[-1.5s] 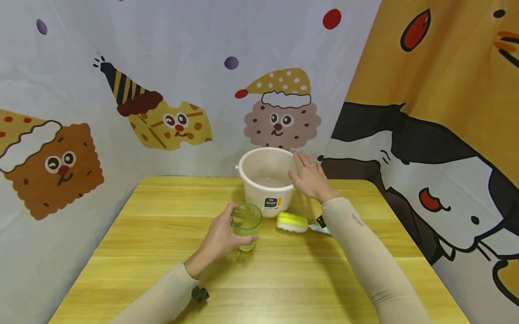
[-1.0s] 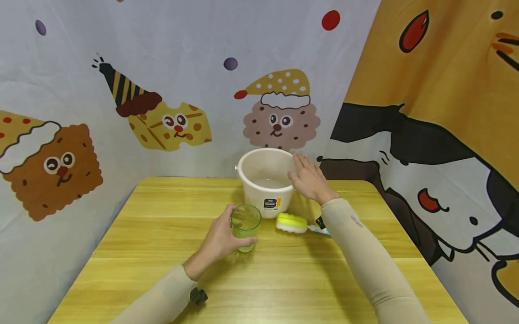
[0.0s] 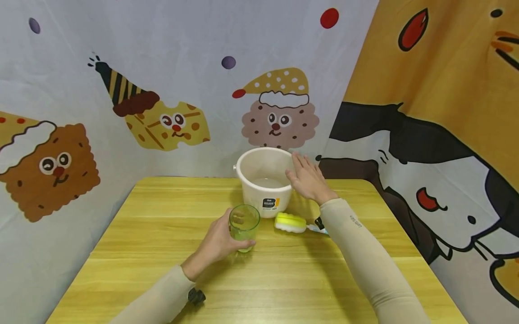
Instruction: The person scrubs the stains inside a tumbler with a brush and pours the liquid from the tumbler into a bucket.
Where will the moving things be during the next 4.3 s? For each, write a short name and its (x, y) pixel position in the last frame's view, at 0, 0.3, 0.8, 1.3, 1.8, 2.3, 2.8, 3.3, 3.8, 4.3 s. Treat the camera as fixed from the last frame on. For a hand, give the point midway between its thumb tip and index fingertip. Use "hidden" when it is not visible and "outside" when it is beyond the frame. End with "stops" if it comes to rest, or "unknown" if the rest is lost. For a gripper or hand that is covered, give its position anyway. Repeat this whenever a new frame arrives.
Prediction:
green translucent tumbler: (244, 228) (244, 228) (242, 220) (237, 203) (232, 189) (230, 175) (231, 159) (238, 150) (243, 144) (245, 143)
left hand: (250, 228) (250, 227) (249, 221) (244, 207) (238, 193) (238, 179) (237, 163) (241, 155) (244, 147) (246, 143)

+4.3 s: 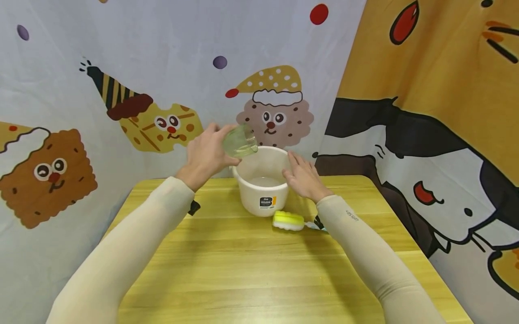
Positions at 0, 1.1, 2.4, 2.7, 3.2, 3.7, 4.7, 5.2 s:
green translucent tumbler: (239, 142) (244, 147) (246, 149) (247, 150) (247, 152) (246, 157) (235, 162) (232, 169)
left hand: (240, 143) (248, 148) (248, 142) (249, 143) (246, 145) (243, 150) (235, 158) (232, 167)

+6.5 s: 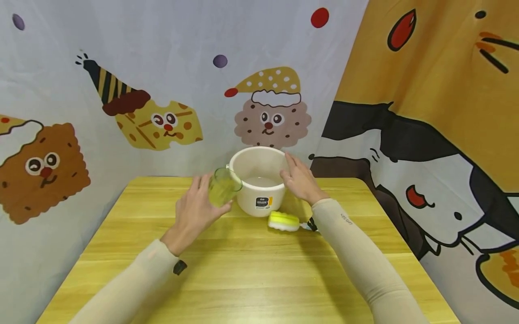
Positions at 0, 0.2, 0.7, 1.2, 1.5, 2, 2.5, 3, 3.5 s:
green translucent tumbler: (224, 188) (223, 192) (224, 200) (225, 208) (225, 211) (223, 216) stops
left hand: (223, 190) (224, 194) (225, 204) (227, 212) (227, 214) (227, 216) (225, 219) (224, 220) (221, 223)

